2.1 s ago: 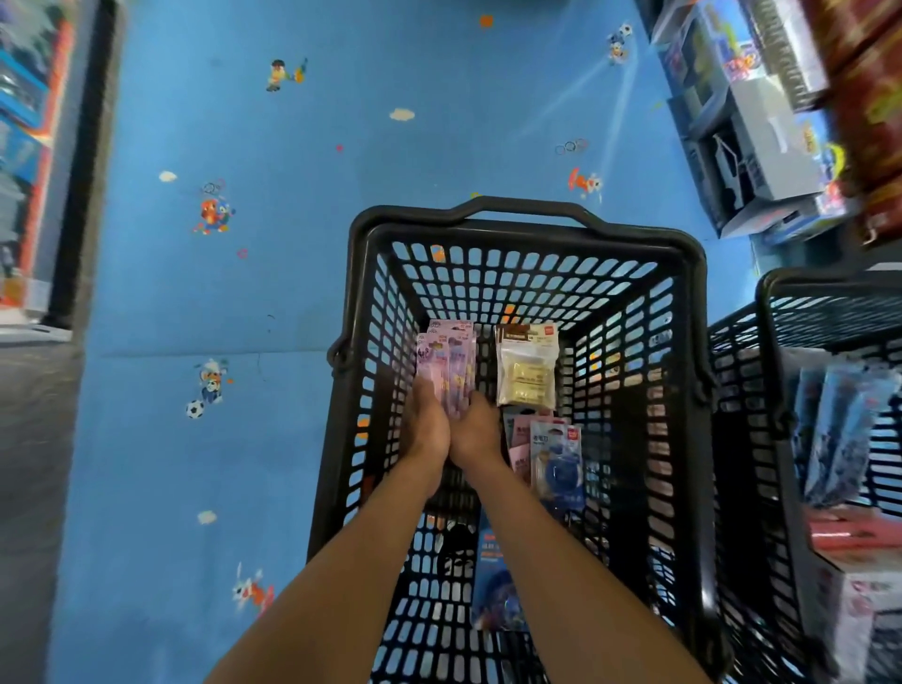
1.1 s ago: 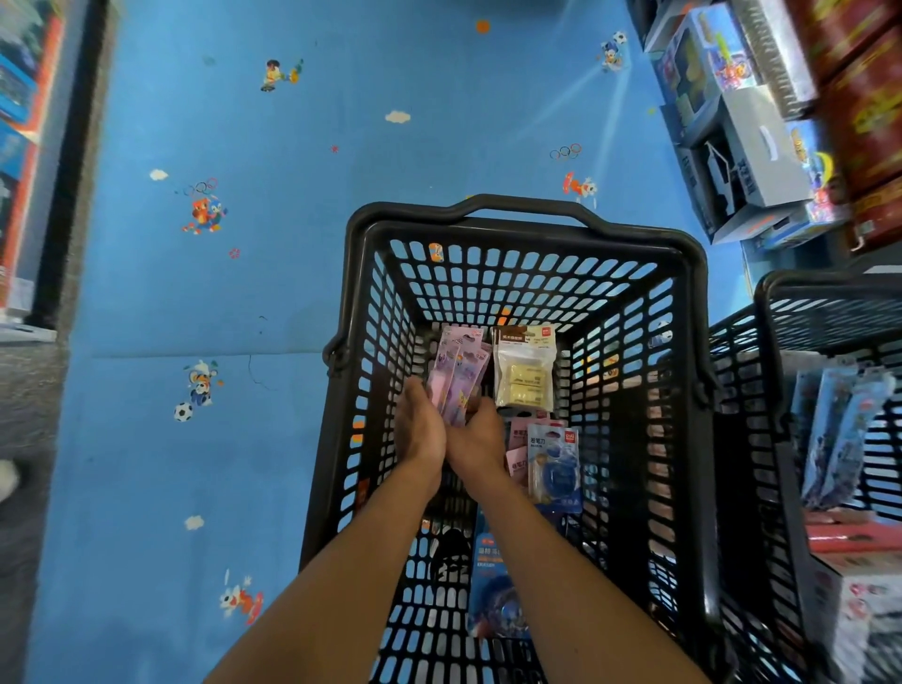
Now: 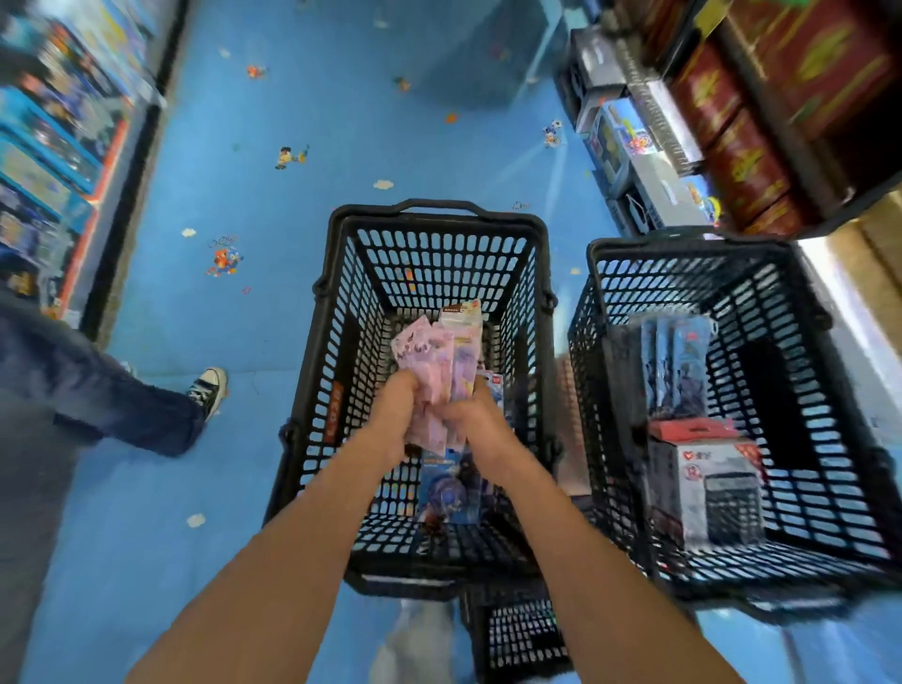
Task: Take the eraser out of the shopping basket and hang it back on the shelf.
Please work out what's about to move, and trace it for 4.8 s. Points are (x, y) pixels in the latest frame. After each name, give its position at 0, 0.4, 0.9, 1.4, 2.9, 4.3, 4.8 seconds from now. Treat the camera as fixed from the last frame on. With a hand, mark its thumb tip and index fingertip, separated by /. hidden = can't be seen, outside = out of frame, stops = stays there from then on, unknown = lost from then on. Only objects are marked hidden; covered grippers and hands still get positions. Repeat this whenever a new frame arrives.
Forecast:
bunch of pink eraser packs: (437, 378) (564, 446) outside outside hidden hidden hidden
left hand: (421, 382)/(443, 385) (541, 443)/(587, 448) (889, 675)/outside unknown
right hand: (424, 416)/(439, 379) (574, 492)/(565, 448) outside outside unknown

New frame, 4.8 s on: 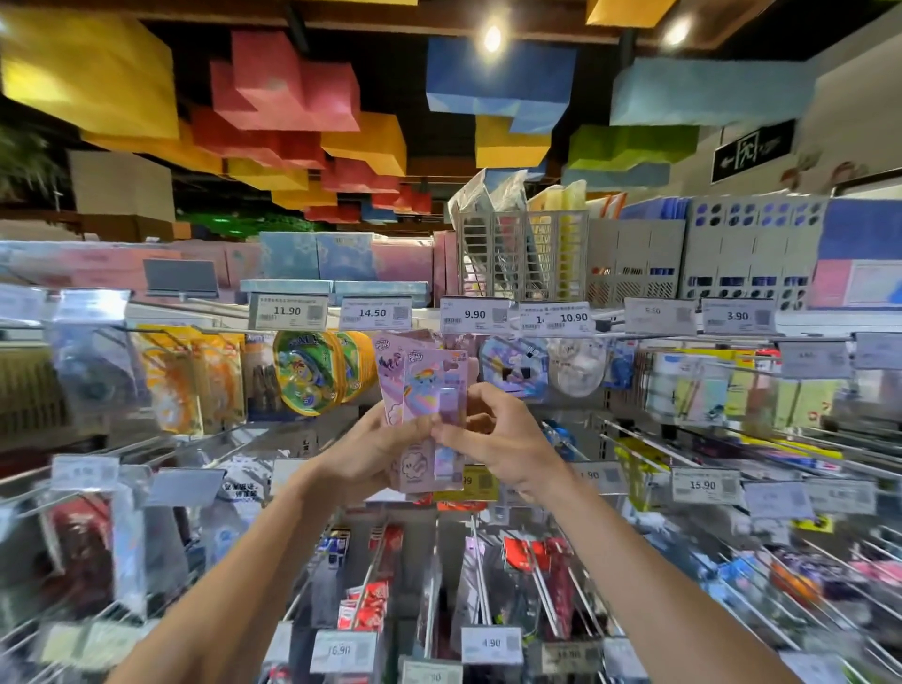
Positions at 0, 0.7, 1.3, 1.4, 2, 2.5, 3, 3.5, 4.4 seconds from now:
bunch of pink eraser packs: (423, 413) (399, 413) (413, 415) (414, 417) (402, 399) (387, 396) (410, 401) (459, 398) (449, 387)
pink eraser pack: (430, 419) (461, 395) (466, 382) (465, 383) hidden hidden hidden hidden hidden
pink eraser pack: hidden hidden (414, 404) (415, 405) (458, 399) (455, 392) (459, 381) hidden hidden
left hand: (442, 413)/(453, 406) (396, 390)/(418, 402) (407, 395)/(429, 399) (410, 394)/(431, 399) (412, 375)/(420, 371) (385, 395)/(396, 398) (398, 387)/(422, 378) (449, 389)/(467, 385) (412, 445)/(411, 435)
right hand: (434, 423)/(442, 413) (461, 374)/(469, 385) (486, 382)/(488, 388) (484, 364)/(483, 396) (449, 378)/(460, 362) (449, 362)/(464, 382) (447, 366)/(464, 396) (465, 379)/(474, 395) (452, 432)/(463, 430)

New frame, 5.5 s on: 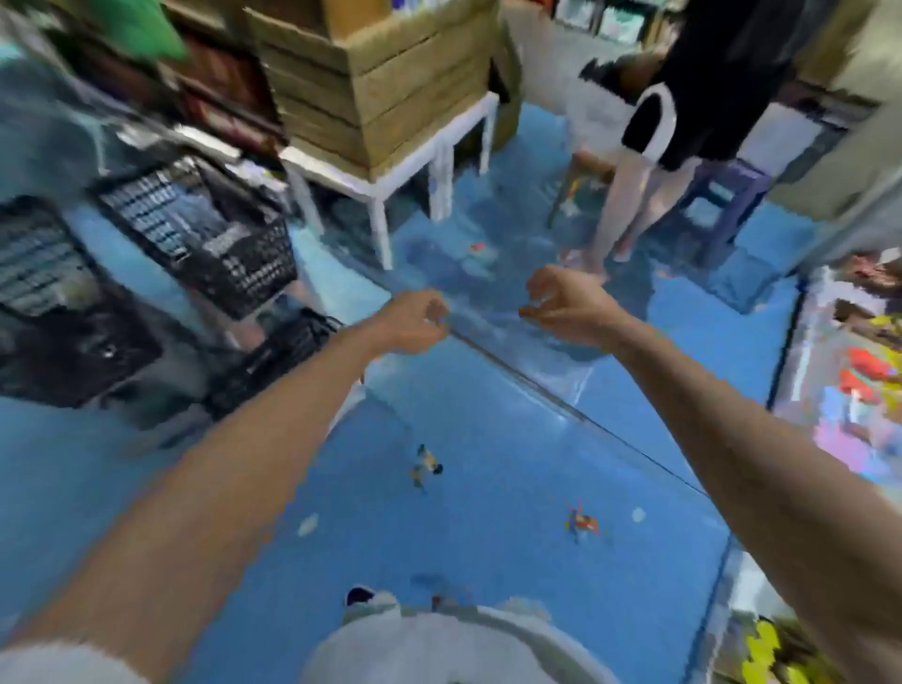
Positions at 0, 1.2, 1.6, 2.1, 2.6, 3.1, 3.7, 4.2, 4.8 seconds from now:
bunch of yellow eraser packs: hidden (65, 294) (65, 294) (62, 289) (56, 285) (25, 272) (39, 199) (196, 261) (480, 491)
left hand: (441, 333)/(442, 320) outside outside (56, 289)/(64, 294) (45, 289)/(56, 277) (9, 267)/(34, 277) (29, 206)/(39, 205) (178, 264)/(203, 268) (446, 504)/(491, 499)
right hand: (526, 317)/(535, 303) outside (1, 248)/(33, 248) (55, 287)/(58, 289) (48, 285)/(51, 287) (8, 265)/(29, 279) (45, 201)/(32, 206) (185, 280)/(191, 270) (458, 510)/(475, 506)

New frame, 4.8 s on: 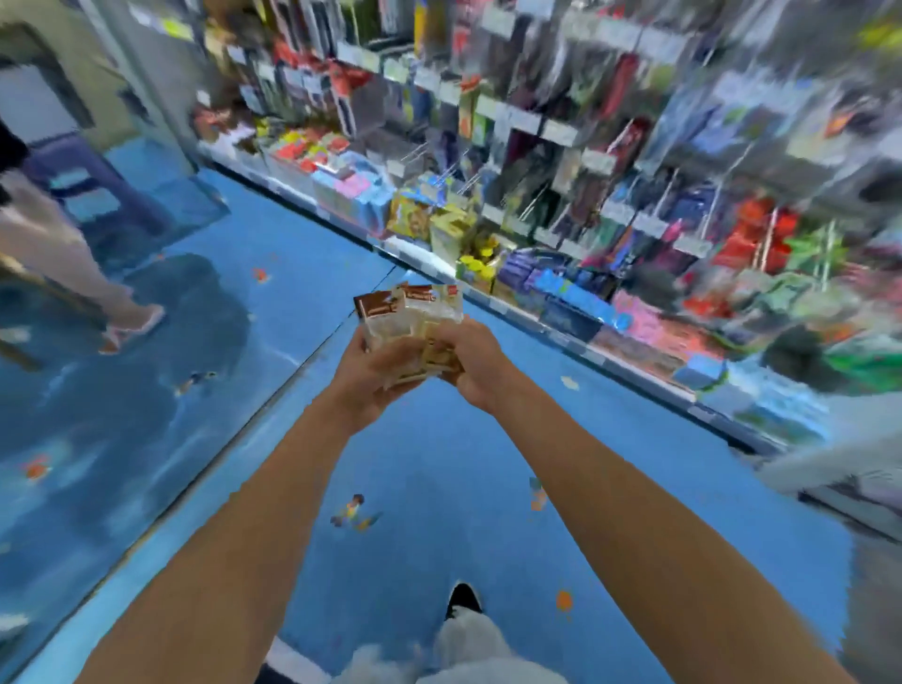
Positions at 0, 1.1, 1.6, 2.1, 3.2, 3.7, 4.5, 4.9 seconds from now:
bunch of yellow eraser packs: (410, 330) (588, 74) (597, 100) stops
yellow eraser pack: hidden (662, 63) (641, 92) (635, 108) (642, 89) (642, 88) hidden hidden
left hand: (423, 346)/(415, 327) (597, 77)/(592, 76) (607, 107)/(604, 97) (600, 109)/(595, 110) (602, 117)/(607, 101) (604, 115)/(609, 102) (600, 105)/(606, 108) (601, 104)/(606, 108)
right hand: (426, 341)/(424, 327) (659, 64)/(663, 80) (639, 102)/(654, 98) (638, 106)/(649, 100) (650, 88)/(650, 84) (621, 100)/(620, 116) (638, 94)/(649, 87) (647, 86)/(653, 86)

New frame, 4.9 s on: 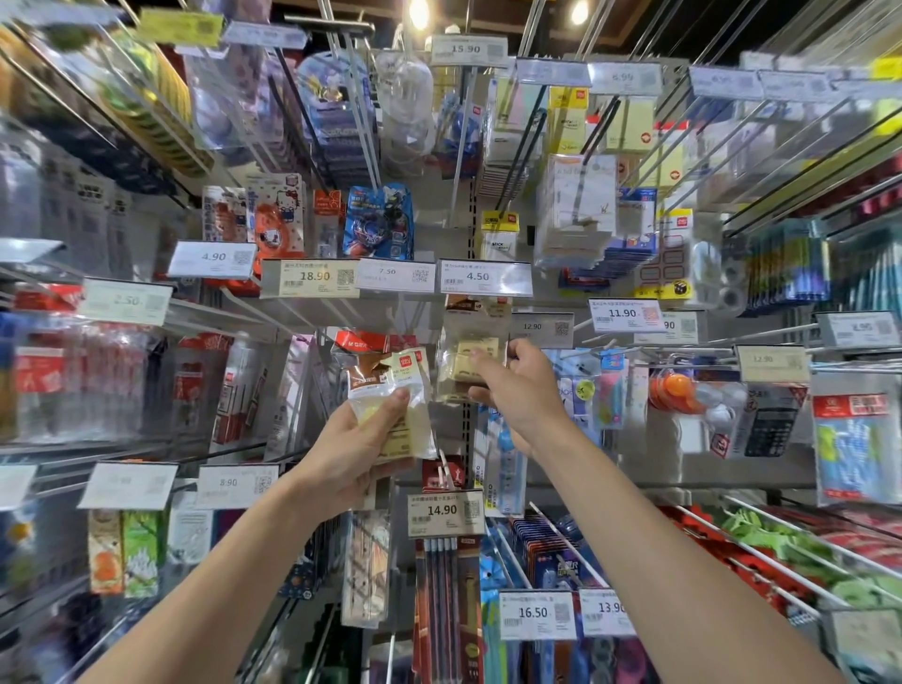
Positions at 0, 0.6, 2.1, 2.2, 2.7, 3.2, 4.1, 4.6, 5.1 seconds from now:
bunch of yellow eraser packs: (393, 403) (393, 409) (405, 411) (404, 412) (405, 412) (410, 405) (407, 418) (422, 415) (498, 359)
left hand: (409, 391)/(414, 406) (411, 394)/(412, 405) (409, 398)/(412, 408) (409, 399)/(412, 409) (409, 397)/(413, 411) (409, 389)/(418, 402) (395, 405)/(414, 409) (408, 399)/(425, 401) (437, 333)/(460, 327)
right hand: (472, 353)/(478, 356) (475, 380)/(484, 415) (484, 343)/(494, 345) (481, 351)/(491, 351) (477, 372)/(497, 398) (415, 422)/(435, 428) (479, 348)/(490, 357) (444, 401)/(480, 446) (501, 366)/(500, 386)

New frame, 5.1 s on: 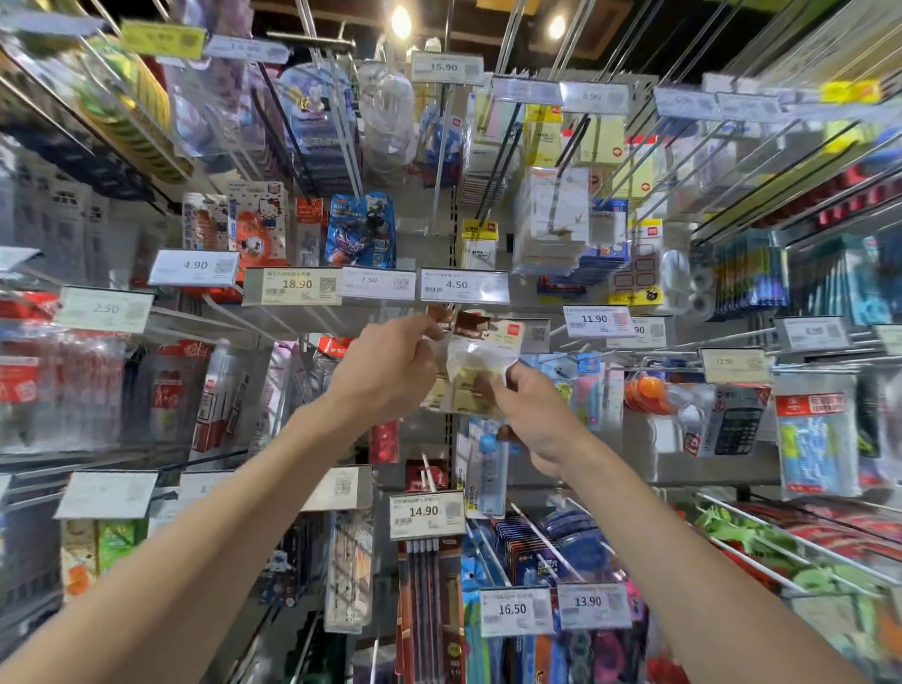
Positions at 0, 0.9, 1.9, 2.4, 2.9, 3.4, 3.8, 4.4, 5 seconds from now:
bunch of yellow eraser packs: (476, 364) (456, 355) (458, 366) (458, 366) (458, 366) hidden hidden hidden hidden
left hand: (417, 339)/(440, 333) (432, 333)/(441, 247) (403, 436)/(404, 439) (413, 318)/(395, 331) outside/(214, 288) unknown
right hand: (480, 370)/(479, 390) (455, 342)/(456, 357) (460, 459)/(472, 471) (483, 312)/(493, 322) (567, 224)/(510, 278) unknown

